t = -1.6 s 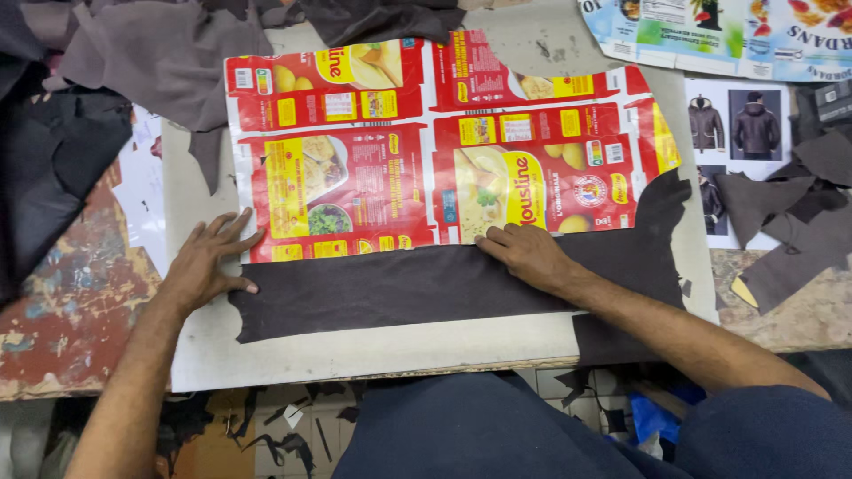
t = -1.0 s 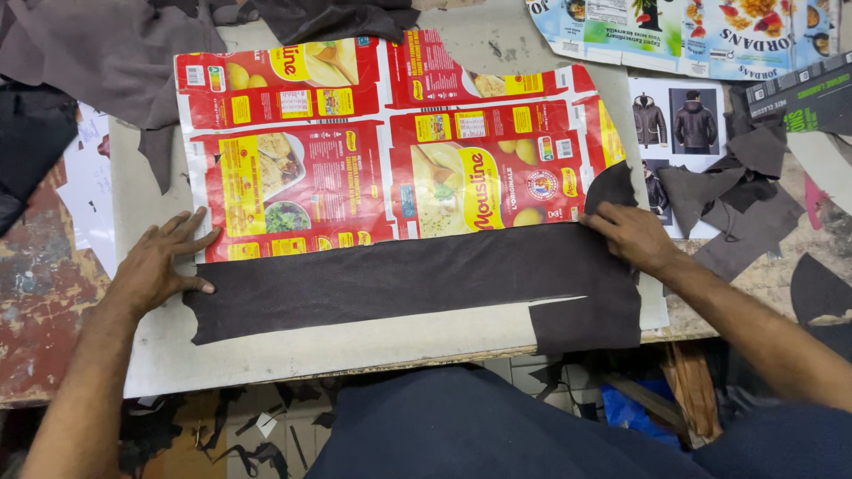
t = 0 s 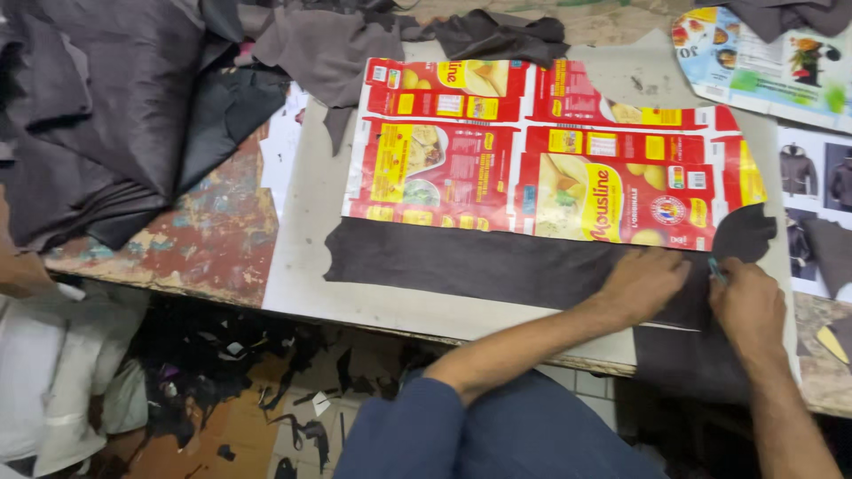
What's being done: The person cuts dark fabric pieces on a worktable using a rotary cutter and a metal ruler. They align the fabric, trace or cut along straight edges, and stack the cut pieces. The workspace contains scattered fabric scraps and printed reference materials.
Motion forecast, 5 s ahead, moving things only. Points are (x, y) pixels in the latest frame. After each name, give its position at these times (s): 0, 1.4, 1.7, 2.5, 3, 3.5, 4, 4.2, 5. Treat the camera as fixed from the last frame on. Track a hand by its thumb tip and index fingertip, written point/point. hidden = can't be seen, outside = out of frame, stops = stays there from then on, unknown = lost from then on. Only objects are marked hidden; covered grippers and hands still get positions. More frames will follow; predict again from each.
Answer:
teal-handled cutting knife: (715, 269) (675, 321) (676, 351) (312, 243) (309, 232) (319, 318) (618, 280) (642, 301) (667, 276)
long rectangular dark leather strip: (513, 269) (513, 269) (513, 269) (513, 269) (513, 269) (513, 269) (423, 265) (428, 274) (530, 269)
left hand: (671, 281)/(674, 272) (670, 252)/(661, 241) (663, 256)/(659, 244) (298, 228)/(293, 227) (298, 223)/(290, 225) (305, 222)/(299, 220) (287, 239)/(280, 241) (293, 246)/(293, 244) (483, 266)/(478, 259)
right hand: (713, 277)/(722, 270) (673, 331)/(678, 326) (679, 359)/(684, 348) (309, 248)/(313, 231) (308, 241)/(316, 229) (314, 325)/(319, 311) (605, 283)/(623, 269) (627, 296)/(645, 286) (663, 278)/(671, 263)

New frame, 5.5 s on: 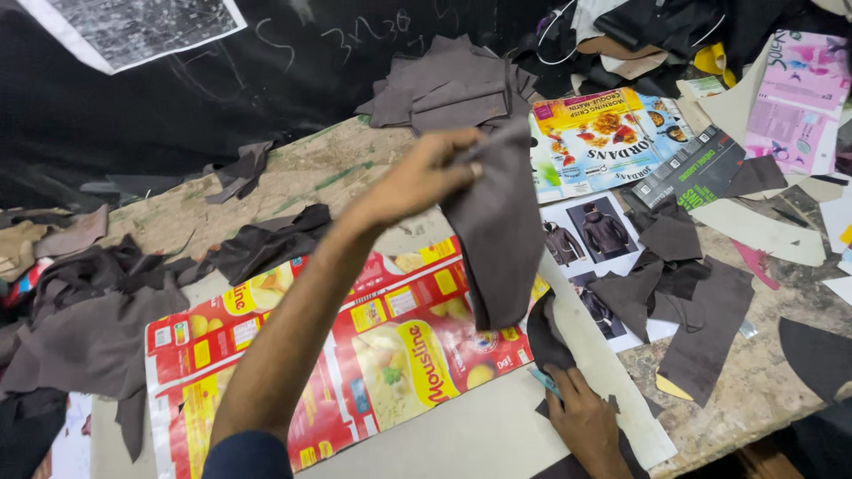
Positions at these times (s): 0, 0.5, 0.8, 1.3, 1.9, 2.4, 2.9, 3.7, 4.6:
teal-handled cutting knife: (545, 381) (542, 377) (557, 360) (533, 304) (620, 321) (847, 352) (760, 391) (609, 382) (561, 385)
red and yellow Mousline cardboard template: (359, 359) (359, 359) (359, 359) (332, 346) (366, 335) (754, 140) outside hidden hidden
long rectangular dark leather strip: (497, 226) (442, 88) stops
large irregular dark leather remnant: (550, 335) (550, 335) (550, 335) (550, 335) (550, 335) (550, 335) (550, 335) (484, 346) (478, 344)
left hand: (478, 175)/(491, 162) (455, 188)/(443, 152) (287, 357)/(239, 346) (231, 434)/(200, 433) (198, 441)/(189, 429) (390, 397)/(392, 370) (411, 374)/(399, 353) (371, 435)/(357, 441) (369, 464)/(338, 427)
right hand: (548, 388)/(549, 367) (548, 387)/(549, 363) (540, 359)/(548, 337) (510, 312)/(509, 318) (580, 314)/(575, 312) outside (741, 395)/(741, 390) (597, 384)/(600, 363) (569, 398)/(570, 389)

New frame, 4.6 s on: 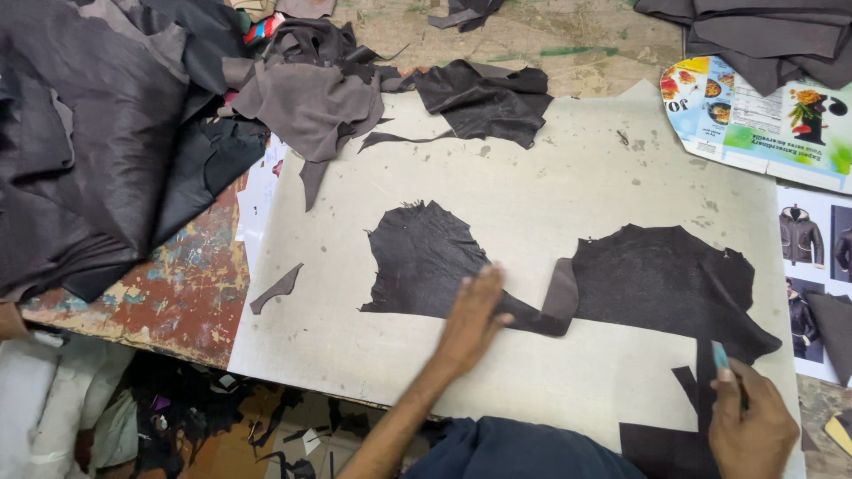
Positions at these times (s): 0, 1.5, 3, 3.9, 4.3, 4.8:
teal-handled cutting knife: (720, 359) (406, 207) (462, 251) (511, 283) (481, 360) (444, 284)
large irregular dark leather remnant: (646, 279) (638, 262) stops
left hand: (504, 311)/(492, 269) (376, 213)/(368, 185) (392, 245)/(422, 206) (490, 281)/(498, 249) (434, 282)/(443, 235) (390, 277)/(391, 212)
right hand: (723, 374)/(726, 369) (411, 216)/(410, 209) (419, 235)/(412, 225) (508, 292)/(514, 291) (468, 364)/(476, 360) (400, 271)/(395, 256)

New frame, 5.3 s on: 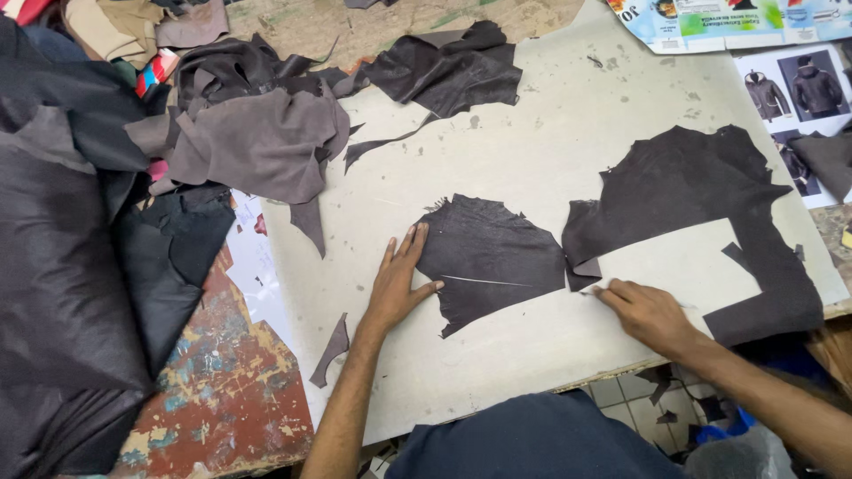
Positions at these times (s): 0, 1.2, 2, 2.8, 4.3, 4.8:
teal-handled cutting knife: (592, 290) (516, 158) (789, 176) outside (748, 308) (764, 344)
large irregular dark leather remnant: (686, 184) (653, 171) (708, 182) (726, 171) (511, 282) outside
small tapered dark leather piece: (493, 273) (493, 273) (508, 304) outside stops
jagged arched dark leather scrap: hidden (454, 201) (477, 200) (477, 200) hidden hidden
left hand: (446, 290)/(424, 226) (447, 265)/(407, 241) (485, 281)/(480, 280) (690, 196)/(694, 148) (424, 320)/(408, 307) outside
right hand: (603, 297)/(588, 286) (477, 188)/(466, 181) (796, 190)/(794, 169) outside (737, 319)/(734, 300) (740, 365)/(744, 358)

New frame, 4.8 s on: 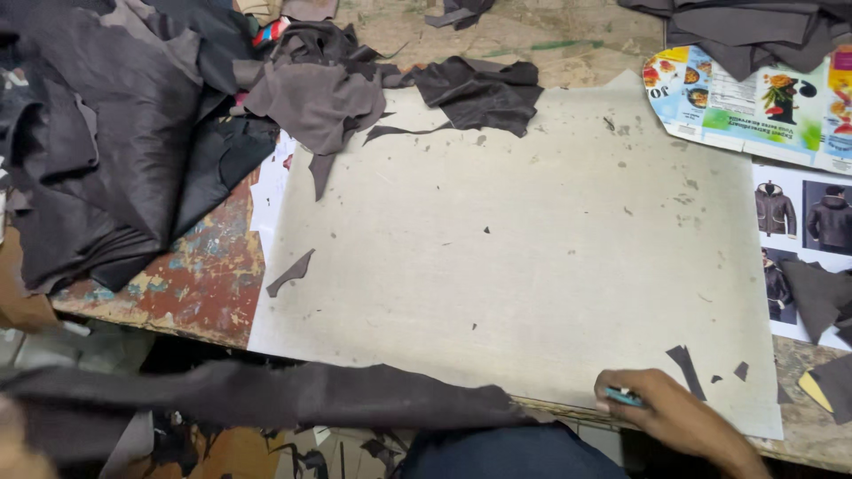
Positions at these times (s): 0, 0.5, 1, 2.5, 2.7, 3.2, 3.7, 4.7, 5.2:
teal-handled cutting knife: (622, 397) (383, 336) (388, 354) (694, 336) (712, 343) (717, 339) (601, 306) (568, 278) (653, 290)
large irregular dark leather remnant: (253, 397) (307, 213) (264, 194) (500, 262) (509, 264) (499, 263) stops
left hand: (93, 374)/(80, 370) (182, 134)/(179, 141) (24, 122)/(26, 132) (476, 300)/(467, 305) (493, 301)/(470, 268) (657, 409)/(671, 342) (476, 288)/(476, 253) (473, 293)/(478, 254) (472, 295)/(478, 255)
right hand: (590, 405)/(603, 404) (363, 353)/(375, 311) (362, 364)/(370, 349) (689, 333)/(704, 322) (693, 337)/(713, 328) (707, 351)/(720, 341) (611, 317)/(600, 301) (524, 282)/(511, 271) (661, 301)/(644, 290)

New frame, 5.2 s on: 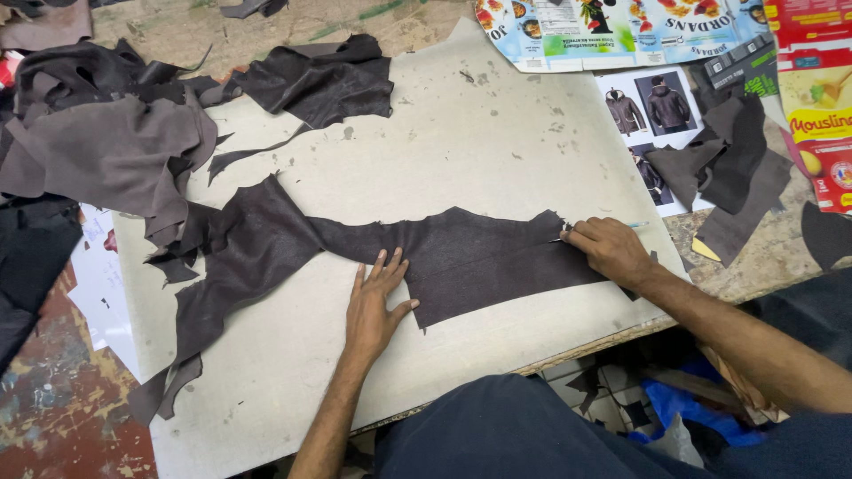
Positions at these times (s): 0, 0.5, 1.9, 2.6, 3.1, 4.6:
teal-handled cutting knife: (572, 233) (564, 228) (598, 224) (611, 266) (510, 274) (572, 223)
large irregular dark leather remnant: (419, 253) (419, 253) (408, 243) (396, 239) (386, 237) (386, 237)
left hand: (417, 308)/(406, 264) (509, 274)/(520, 247) (365, 230)/(341, 204) (476, 272)/(451, 219) (446, 264)/(443, 225) (542, 338)/(528, 275)
right hand: (582, 240)/(566, 236) (565, 256)/(560, 242) (590, 227)/(605, 211) (596, 269)/(615, 269) (526, 277)/(513, 264) (557, 280)/(544, 273)

